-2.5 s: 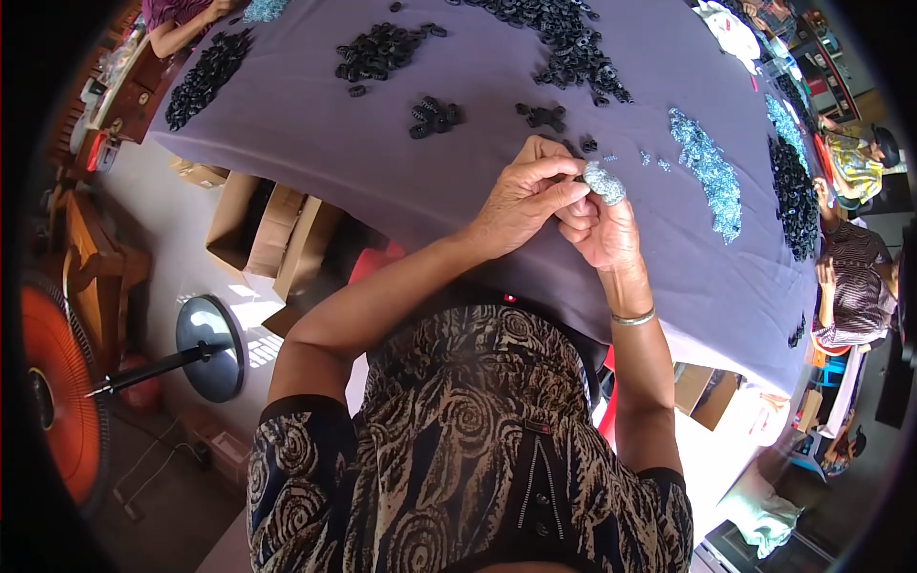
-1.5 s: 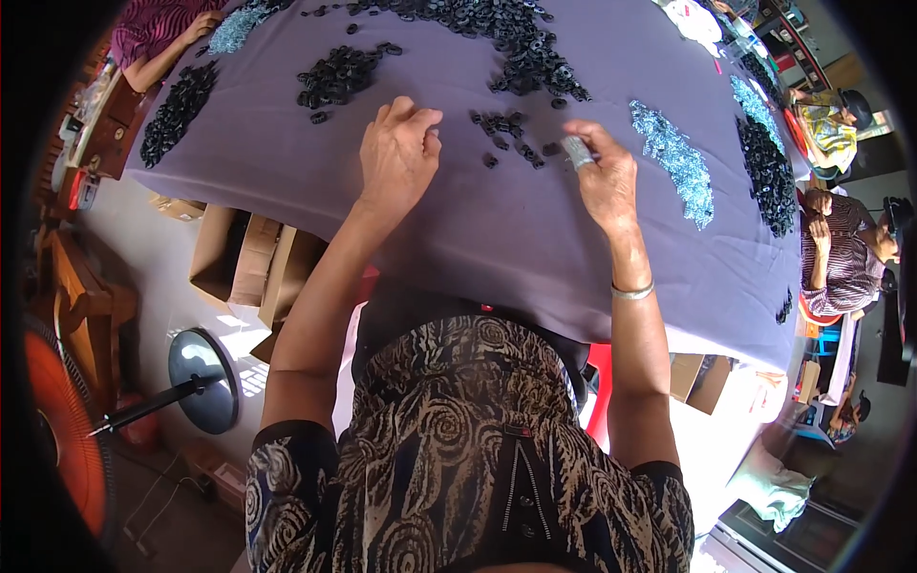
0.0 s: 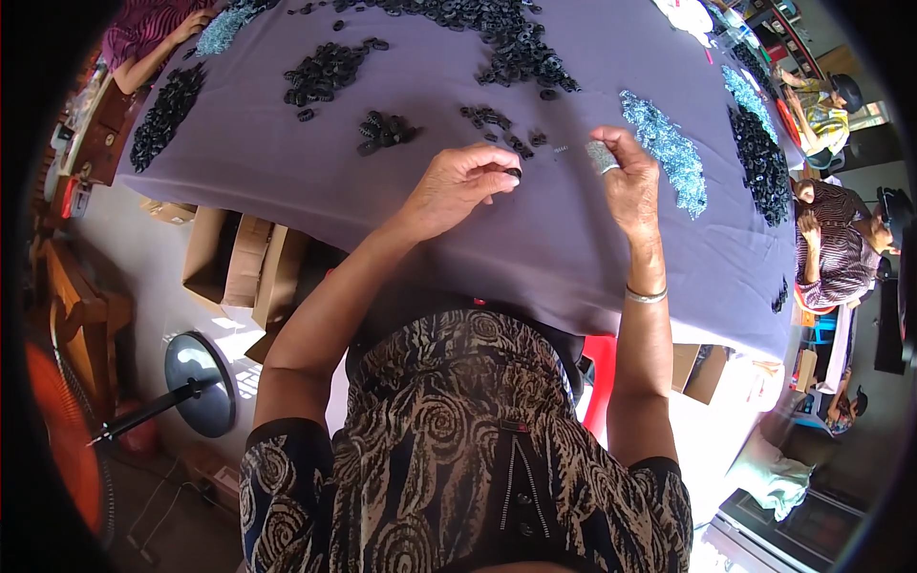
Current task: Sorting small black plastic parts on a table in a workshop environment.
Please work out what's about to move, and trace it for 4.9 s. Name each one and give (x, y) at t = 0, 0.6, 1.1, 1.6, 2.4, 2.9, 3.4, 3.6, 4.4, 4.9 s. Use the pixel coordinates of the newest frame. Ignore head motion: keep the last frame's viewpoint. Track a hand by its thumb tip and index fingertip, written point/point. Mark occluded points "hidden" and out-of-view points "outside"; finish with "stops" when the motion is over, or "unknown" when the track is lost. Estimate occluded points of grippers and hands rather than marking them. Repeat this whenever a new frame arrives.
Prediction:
small black plastic part: (513, 173) (505, 164) (505, 164) (513, 169) (494, 151) (496, 151) (497, 153) (505, 156) (516, 172) (514, 174)
left hand: (512, 181)/(521, 170) (504, 171)/(511, 161) (503, 173)/(510, 161) (512, 181)/(516, 166) (495, 160)/(497, 146) (497, 161)/(500, 144) (499, 163)/(501, 148) (503, 168)/(506, 154) (513, 182)/(517, 168) (513, 183)/(517, 171)
right hand: (589, 150)/(590, 137) (575, 165)/(560, 145) (559, 165)/(554, 155) (548, 167)/(546, 156) (520, 188)/(531, 138) (532, 162)/(534, 147) (539, 159)/(535, 146) (546, 162)/(538, 143) (537, 168)/(533, 149) (532, 169)/(534, 159)

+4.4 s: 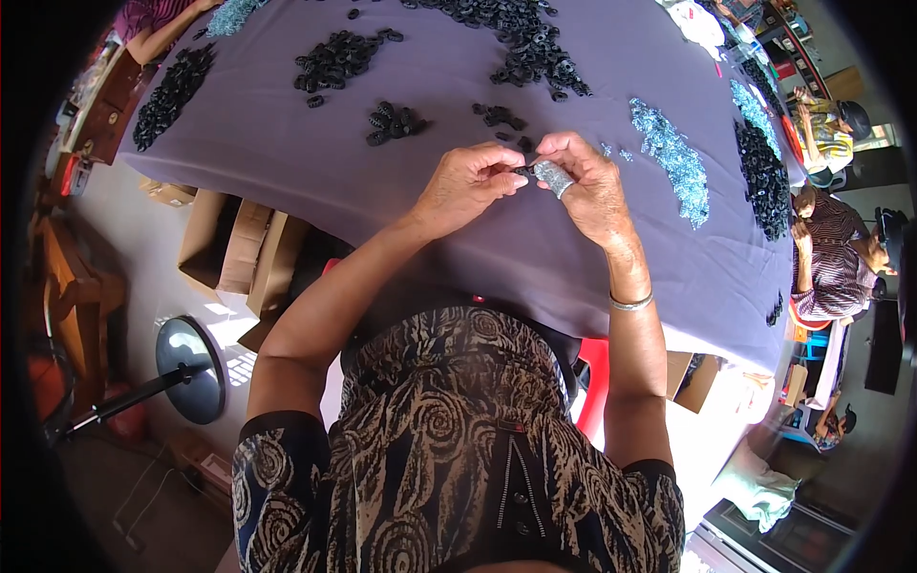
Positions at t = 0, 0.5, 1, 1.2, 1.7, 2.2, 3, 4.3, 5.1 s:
small black plastic part: (523, 172) (521, 174) (513, 167) (520, 166) (534, 161) (543, 183) (506, 137) hidden hidden
left hand: (520, 182)/(525, 168) (519, 183)/(524, 171) (514, 174)/(519, 164) (520, 175)/(527, 163) (524, 174)/(529, 158) (538, 190)/(545, 174) (504, 148)/(509, 131) (290, 181)/(289, 176) (321, 72)/(287, 52)
right hand: (545, 169)/(541, 150) (539, 170)/(542, 160) (533, 159)/(531, 147) (540, 158)/(531, 141) (554, 148)/(537, 185) (564, 176)/(548, 198) (546, 171)/(560, 193) (571, 160)/(581, 166) (607, 162)/(611, 162)

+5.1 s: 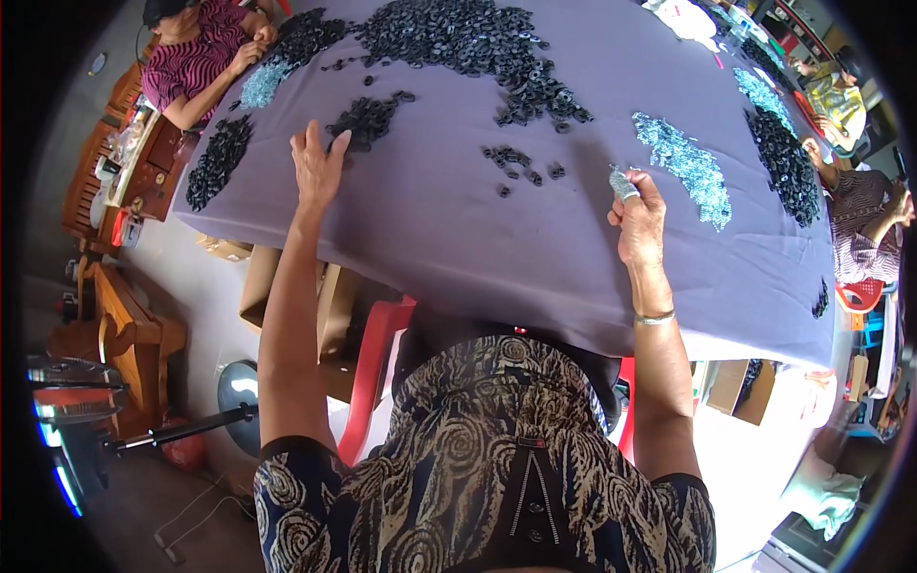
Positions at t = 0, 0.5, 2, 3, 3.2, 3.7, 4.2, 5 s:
small black plastic part: hidden hidden hidden (476, 188) (482, 182) (500, 185) (501, 191) (509, 197)
handful of black plastic parts: hidden (406, 144) (445, 164) stops
left hand: (350, 136)/(317, 121) (419, 152)/(401, 137) (448, 188)/(448, 175) (474, 195)/(481, 183) (482, 187)/(486, 176) (498, 193)/(502, 180) (500, 198)/(504, 185) (509, 205)/(513, 194)
right hand: (619, 180)/(622, 180) (618, 189)/(617, 180) (617, 185)/(615, 180) (540, 194)/(535, 182) (515, 189)/(515, 182) (522, 197)/(524, 189) (542, 205)/(545, 198) (612, 162)/(603, 151)

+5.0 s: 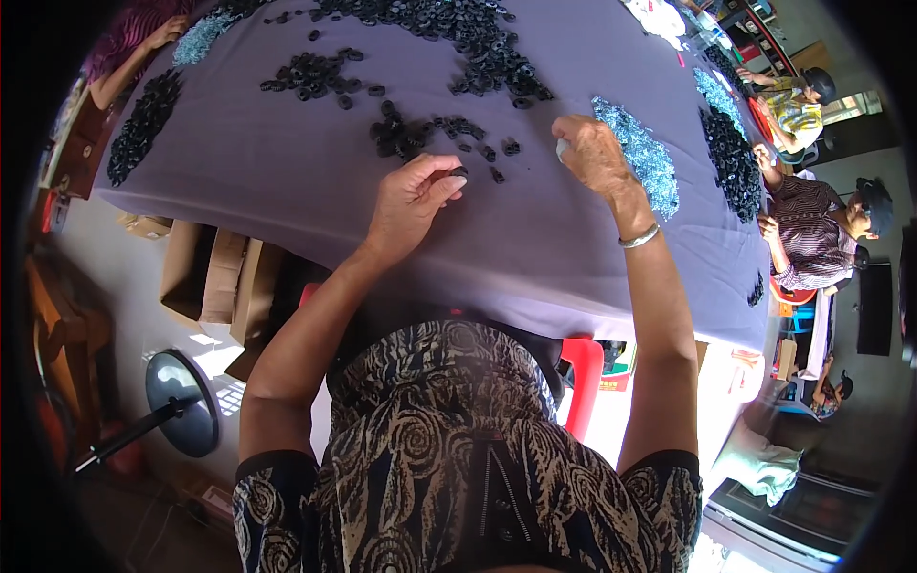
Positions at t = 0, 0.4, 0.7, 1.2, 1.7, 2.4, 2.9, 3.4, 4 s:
tiny metal spring: hidden (548, 140) (485, 163) hidden hidden hidden hidden (476, 164) (479, 174)
right hand: (566, 144)/(558, 132) (557, 127)/(554, 118) (502, 150)/(501, 136) (481, 161)/(481, 145) (481, 161)/(477, 150) (509, 185)/(505, 168) (511, 183)/(503, 170) (490, 167)/(482, 151) (505, 176)/(486, 148)

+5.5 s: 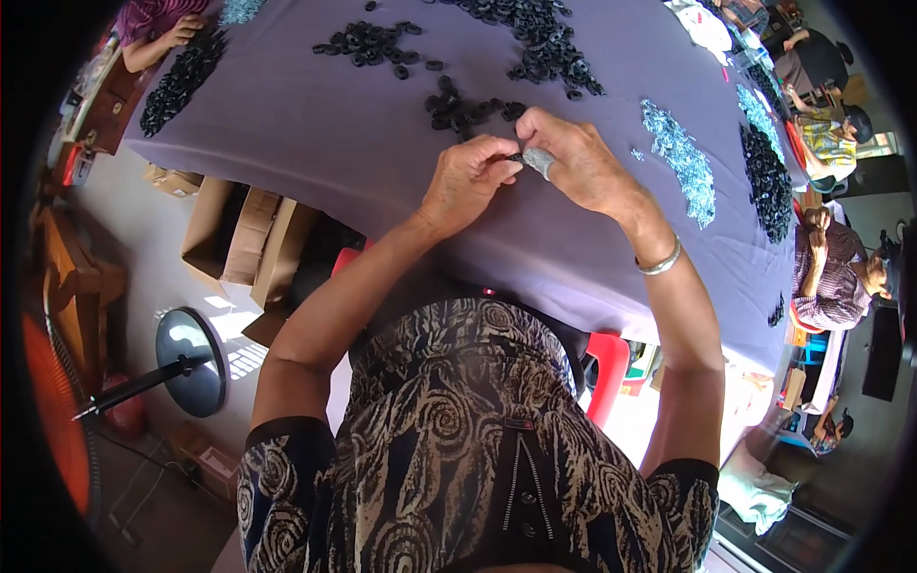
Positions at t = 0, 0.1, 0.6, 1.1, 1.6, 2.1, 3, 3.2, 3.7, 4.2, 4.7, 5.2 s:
small black plastic part: (516, 158) (516, 157) (527, 165) (528, 175) (437, 137) (423, 136) (398, 135) stops
small black plastic part: hidden hidden hidden hidden hidden hidden (503, 161) (505, 174) (549, 190) stops
tiny metal spring: hidden hidden (595, 150) (595, 150) (595, 150) (595, 150) (595, 150) (595, 150) (596, 155) (596, 159) (596, 163) (559, 178)
left hand: (514, 164)/(519, 152) (516, 165)/(520, 153) (524, 174)/(531, 156) (527, 190)/(534, 173) (429, 146)/(434, 133) (401, 130)/(398, 124) (491, 156)/(498, 160) (498, 169)/(504, 173) (509, 176)/(517, 170) (523, 185)/(544, 171) (533, 194)/(547, 184) (542, 199)/(538, 182)
right hand: (538, 151)/(532, 133) (540, 150)/(523, 126) (542, 144)/(526, 176) (551, 166)/(528, 191) (609, 173)/(606, 173) (516, 151)/(517, 142) (498, 170)/(501, 152) (503, 181)/(503, 158) (595, 153)/(597, 144) (594, 168)/(585, 146) (601, 170)/(596, 158) (567, 177)/(564, 168)

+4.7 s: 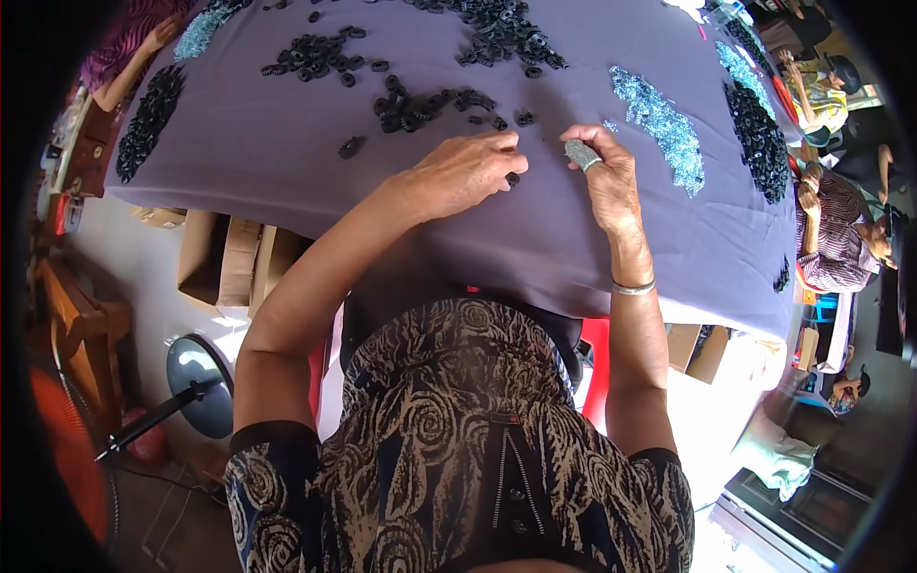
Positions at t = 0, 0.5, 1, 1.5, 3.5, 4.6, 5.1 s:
small black plastic part: (513, 178) (509, 177) (510, 177) (510, 176) (493, 147) (497, 160) (496, 163)
tiny metal spring: (563, 143) (518, 167) hidden hidden (502, 144) hidden hidden
left hand: (501, 185)/(514, 172) (509, 189)/(503, 172) (512, 188)/(504, 173) (514, 183)/(512, 173) (490, 152)/(497, 140) (499, 166)/(507, 157) (499, 170)/(508, 163)
right hand: (572, 149)/(565, 137) (532, 163)/(526, 155) (528, 171)/(524, 161) (525, 176)/(517, 160) (518, 138)/(510, 124) (513, 153)/(512, 149) (513, 163)/(510, 154)

